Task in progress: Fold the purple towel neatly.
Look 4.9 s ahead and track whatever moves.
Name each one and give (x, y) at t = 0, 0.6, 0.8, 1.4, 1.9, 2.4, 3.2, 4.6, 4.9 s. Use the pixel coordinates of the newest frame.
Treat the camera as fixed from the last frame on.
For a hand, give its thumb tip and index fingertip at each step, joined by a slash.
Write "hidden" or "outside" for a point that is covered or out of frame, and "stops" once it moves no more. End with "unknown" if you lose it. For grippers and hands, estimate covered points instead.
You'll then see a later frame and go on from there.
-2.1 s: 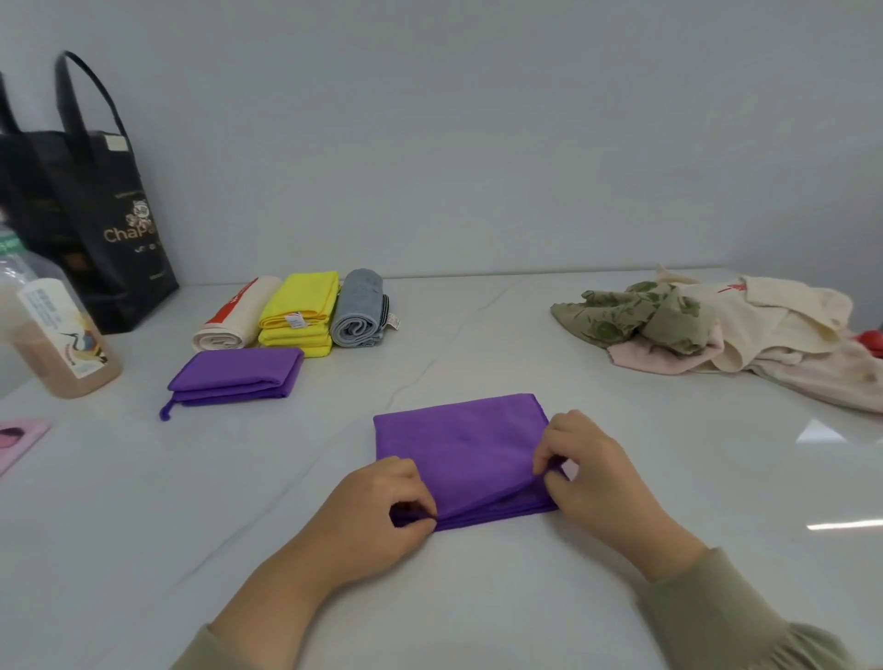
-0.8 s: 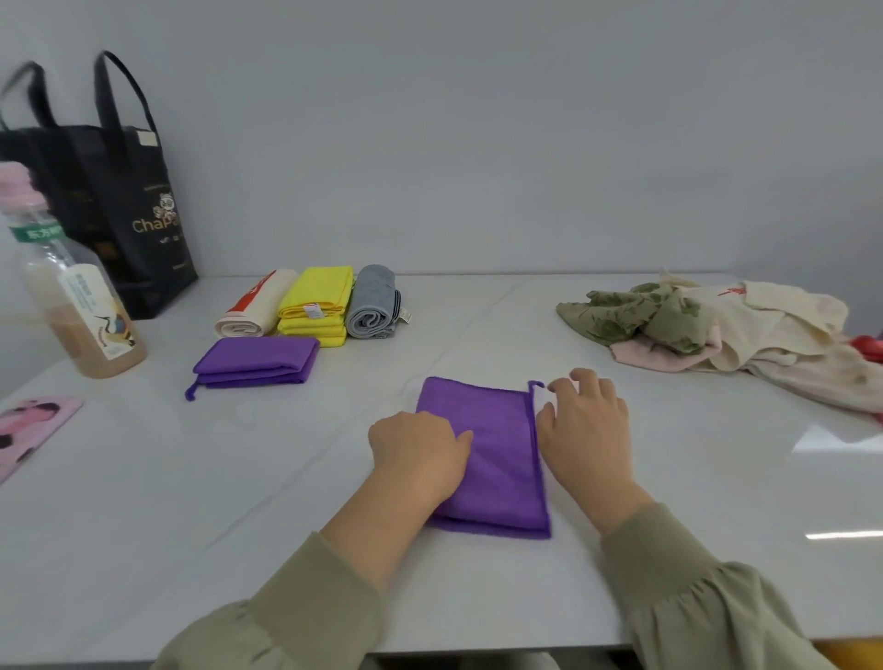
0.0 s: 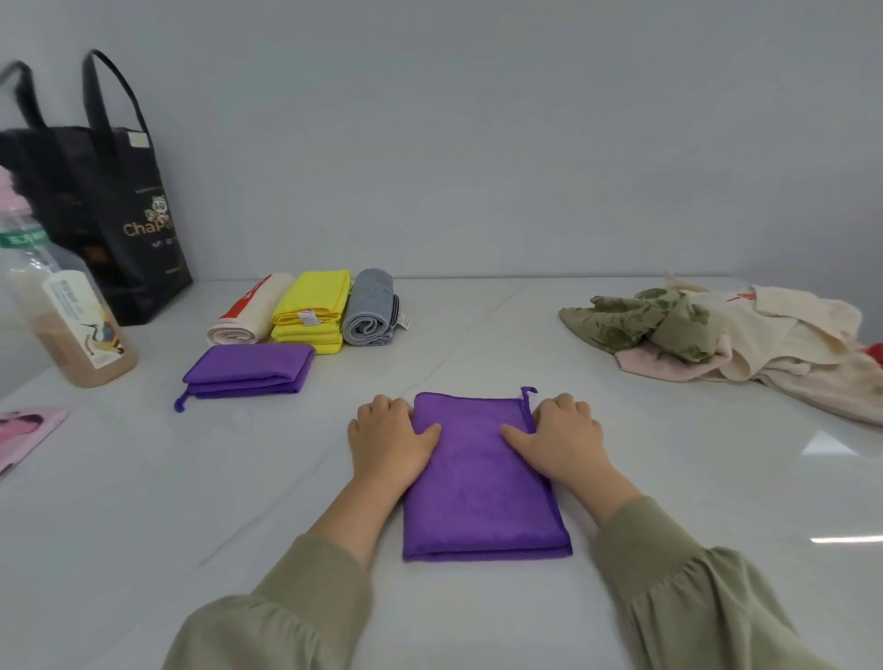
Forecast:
purple towel: (480, 474) (483, 484) (480, 477) (477, 454) (477, 465) (477, 464) (486, 467) (399, 403) (309, 358)
left hand: (436, 417)/(410, 410) (422, 437)/(426, 436) (418, 426)/(426, 422) (423, 407)/(426, 420) (418, 478)/(451, 422) (428, 478)/(454, 478) (476, 441)/(472, 413) (349, 405)/(361, 402) (243, 352)/(220, 335)
right hand: (503, 423)/(535, 416) (516, 440)/(520, 438) (520, 433)/(513, 428) (528, 407)/(523, 414) (531, 466)/(501, 447) (507, 469)/(495, 469) (497, 438)/(493, 417) (431, 397)/(419, 398) (341, 352)/(335, 361)

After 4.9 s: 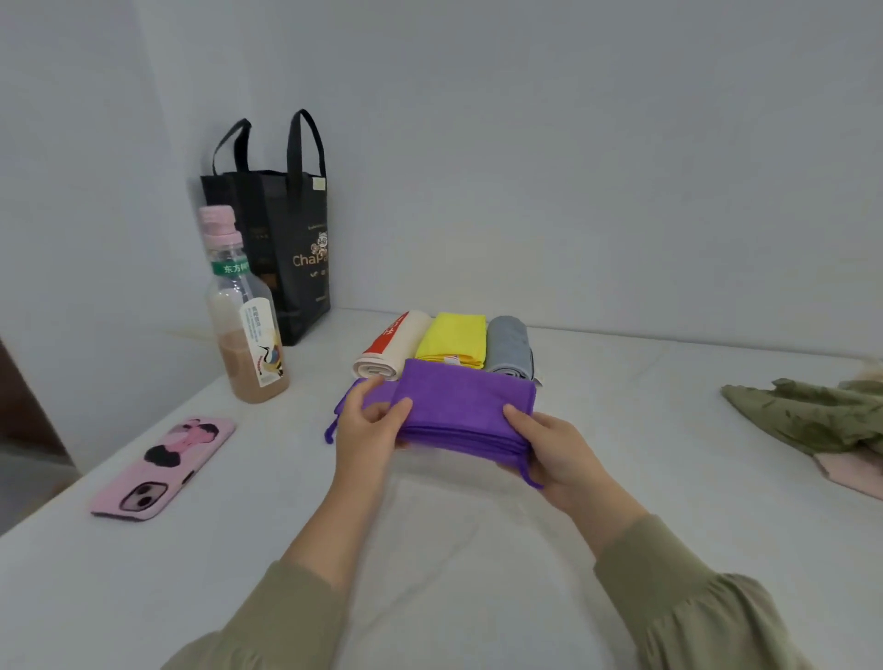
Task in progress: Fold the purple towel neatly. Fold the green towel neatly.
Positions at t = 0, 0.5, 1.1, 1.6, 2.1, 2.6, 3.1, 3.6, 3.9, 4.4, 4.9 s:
purple towel: (462, 407) (399, 382) (398, 391) (375, 385) (390, 388) stops
green floral towel: (817, 413) (817, 413) (817, 413) (817, 413) (817, 413) (837, 418) (619, 415) (605, 482) (554, 431) (556, 424) (562, 420)
pink towel: (854, 471) (854, 471) (854, 471) (854, 471) (854, 471) (854, 471) (865, 445) (835, 449) (786, 445) (876, 466) outside
left hand: (405, 395)/(385, 374) (341, 370)/(342, 367) (380, 389)/(383, 373) (428, 409)/(428, 378) (611, 459)/(602, 422) (654, 470)/(638, 434) (563, 419)/(555, 391) (668, 535)/(659, 463) (542, 449)/(537, 423) (669, 477)/(666, 426) (698, 483)/(688, 450)
right hand: (500, 408)/(490, 416) (439, 372)/(440, 378) (410, 393)/(412, 379) (491, 411)/(497, 392) (665, 456)/(664, 431) (796, 460)/(799, 440) (697, 451)/(701, 394) (704, 465)/(704, 438) (762, 460)/(731, 464) (740, 490)/(717, 477) (839, 466)/(854, 441)

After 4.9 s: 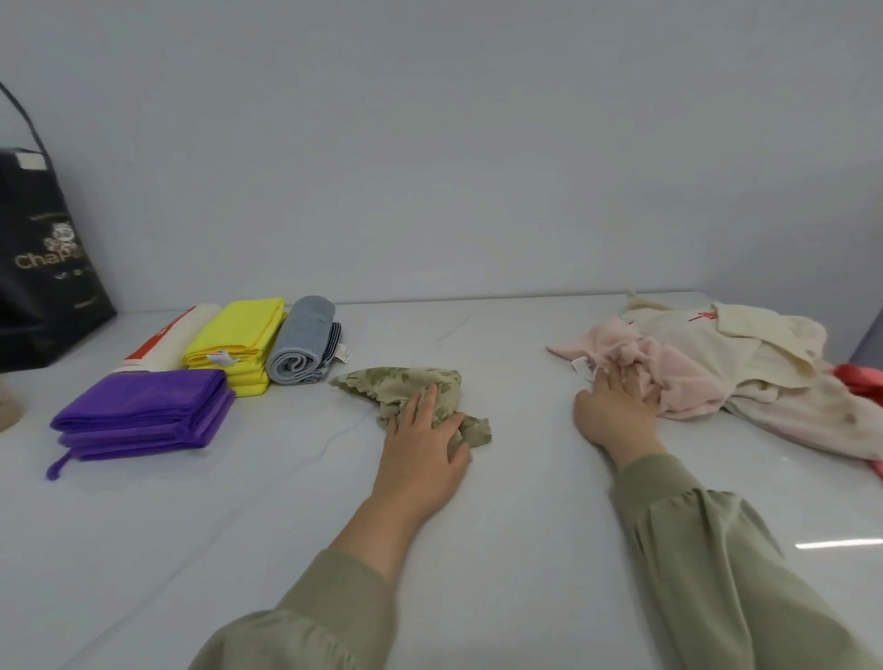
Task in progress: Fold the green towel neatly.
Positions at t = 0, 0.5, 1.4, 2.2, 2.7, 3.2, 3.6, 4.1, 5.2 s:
green floral towel: (410, 394) (431, 413) (431, 440) (458, 447) (479, 522) (438, 486) (441, 489) (457, 486) (452, 498)
pink towel: (646, 365) (620, 378) stops
left hand: (464, 436)/(463, 405) (421, 443)/(419, 413) (399, 472)/(395, 430) (414, 471)/(406, 423) (386, 448)/(375, 481) (370, 450)/(365, 442) (393, 463)/(384, 419) (395, 468)/(385, 423) (320, 389)/(315, 395)
right hand: (590, 393)/(605, 368) (470, 413)/(469, 408) (424, 478)/(440, 446) (479, 411)/(484, 390) (488, 427)/(487, 516) (442, 506)/(438, 434) (451, 480)/(468, 442) (495, 407)/(513, 393) (506, 391)/(512, 394)

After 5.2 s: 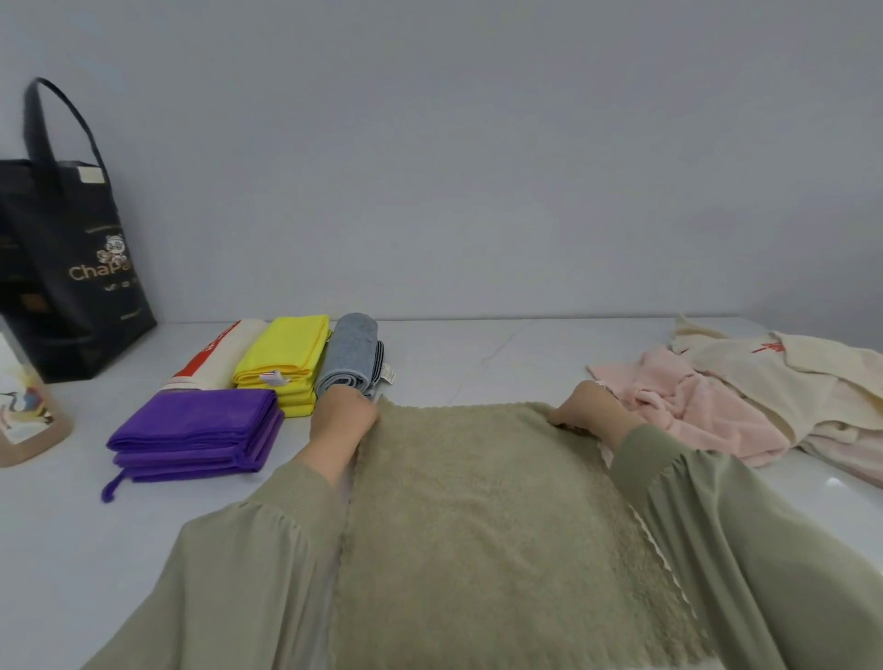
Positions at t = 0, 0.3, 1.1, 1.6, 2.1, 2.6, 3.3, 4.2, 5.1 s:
green floral towel: (490, 525) (490, 491) (492, 493) (492, 499) (488, 503) (485, 533) (488, 521) (475, 612) (498, 583)
left hand: (369, 411)/(362, 417) (367, 385)/(368, 377) (359, 501)/(368, 488) (360, 521)/(375, 509) (375, 526)/(374, 539) (416, 489)/(426, 497) (458, 498)/(434, 454) (470, 513)/(432, 536) (414, 462)/(395, 458)
right hand: (561, 421)/(571, 425) (585, 393)/(579, 396) (625, 486)/(615, 460) (636, 505)/(612, 495) (646, 519)/(623, 502) (540, 476)/(534, 483) (555, 475)/(562, 443) (557, 497)/(561, 473) (506, 460)/(525, 440)

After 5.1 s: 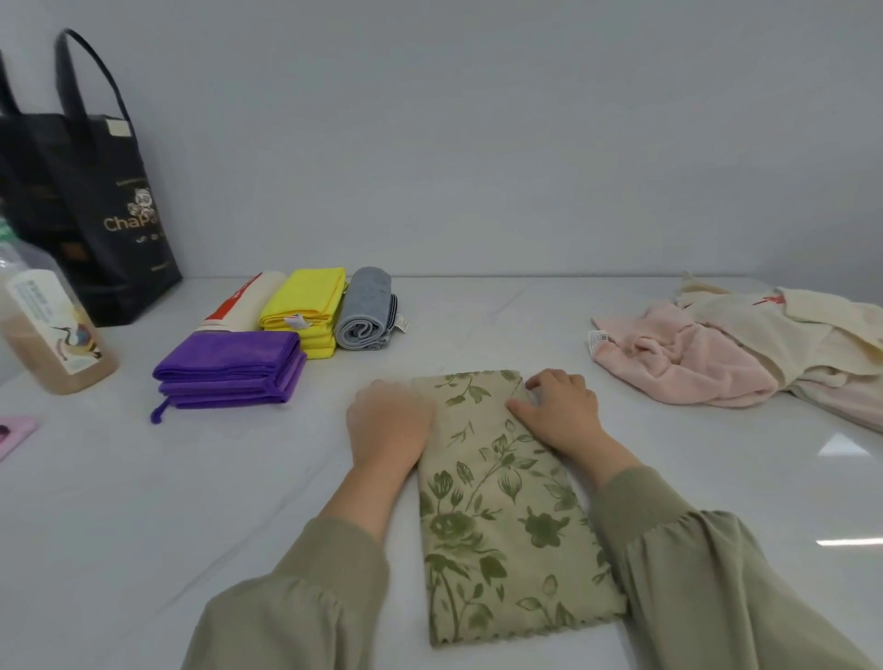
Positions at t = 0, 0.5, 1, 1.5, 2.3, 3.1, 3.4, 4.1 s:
green floral towel: (499, 500) (502, 496) (501, 486) (489, 441) (488, 461) stops
left hand: (426, 396)/(408, 394) (438, 396)/(414, 350) (424, 373)/(436, 373) (436, 392)/(438, 380) (436, 484)/(448, 468) (470, 511)/(462, 500) (466, 461)/(449, 486) (464, 434)/(442, 396)
right hand: (509, 396)/(528, 381) (515, 393)/(522, 387) (532, 372)/(541, 381) (535, 385)/(528, 380) (551, 475)/(530, 468) (527, 502)/(525, 505) (524, 466)/(546, 495) (504, 434)/(506, 400)

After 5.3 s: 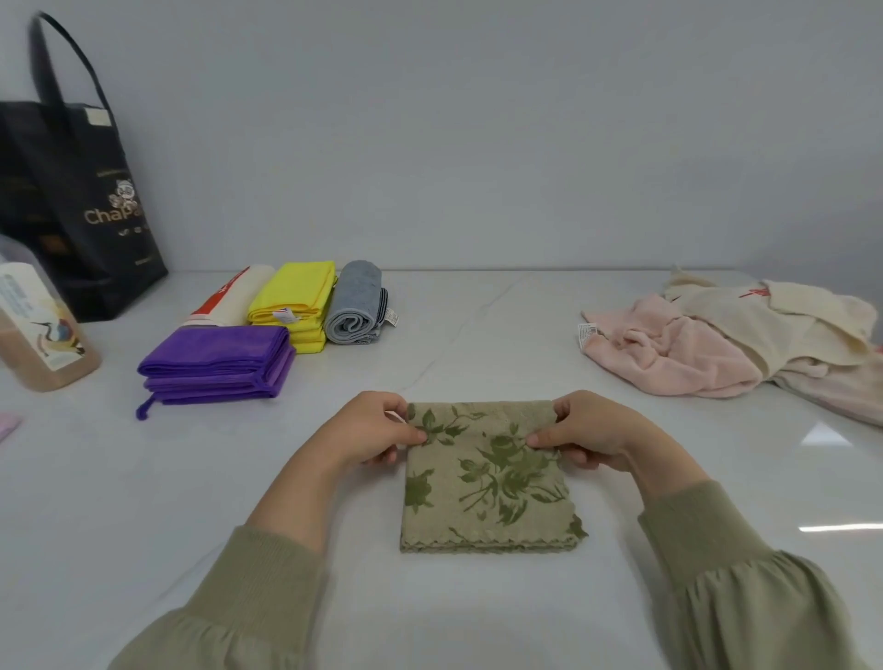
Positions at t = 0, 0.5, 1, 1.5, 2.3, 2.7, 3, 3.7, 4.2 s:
green floral towel: (487, 475) (477, 434) (475, 460) (478, 469) (474, 469) (468, 472) (416, 426) (207, 312) (216, 328)
left hand: (421, 438)/(413, 433) (403, 404)/(412, 399) (411, 451)/(420, 413) (455, 464)/(446, 468) (437, 467)/(408, 411) (431, 490)/(410, 451) (372, 425)/(354, 381) (152, 297)/(142, 290) (209, 319)/(211, 306)
right hand: (528, 447)/(544, 445) (527, 413)/(507, 400) (521, 441)/(513, 438) (527, 473)/(502, 462) (513, 455)/(525, 422) (517, 468)/(531, 456) (468, 433)/(459, 413) (259, 312)/(267, 321) (247, 320)/(255, 309)

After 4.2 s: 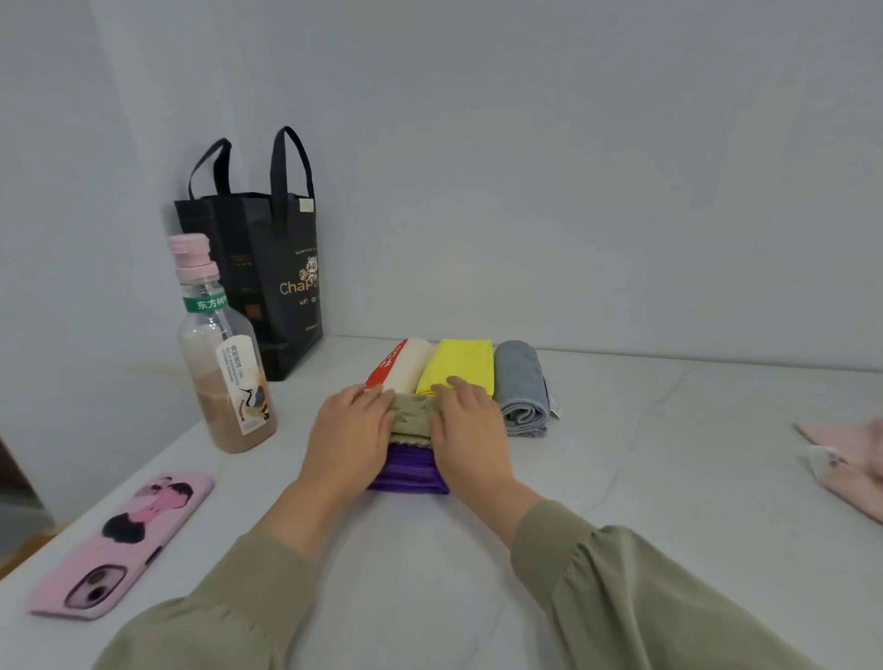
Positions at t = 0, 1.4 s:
left hand: (395, 403)/(389, 386) (736, 581)/(706, 521)
right hand: (432, 408)/(435, 395) outside

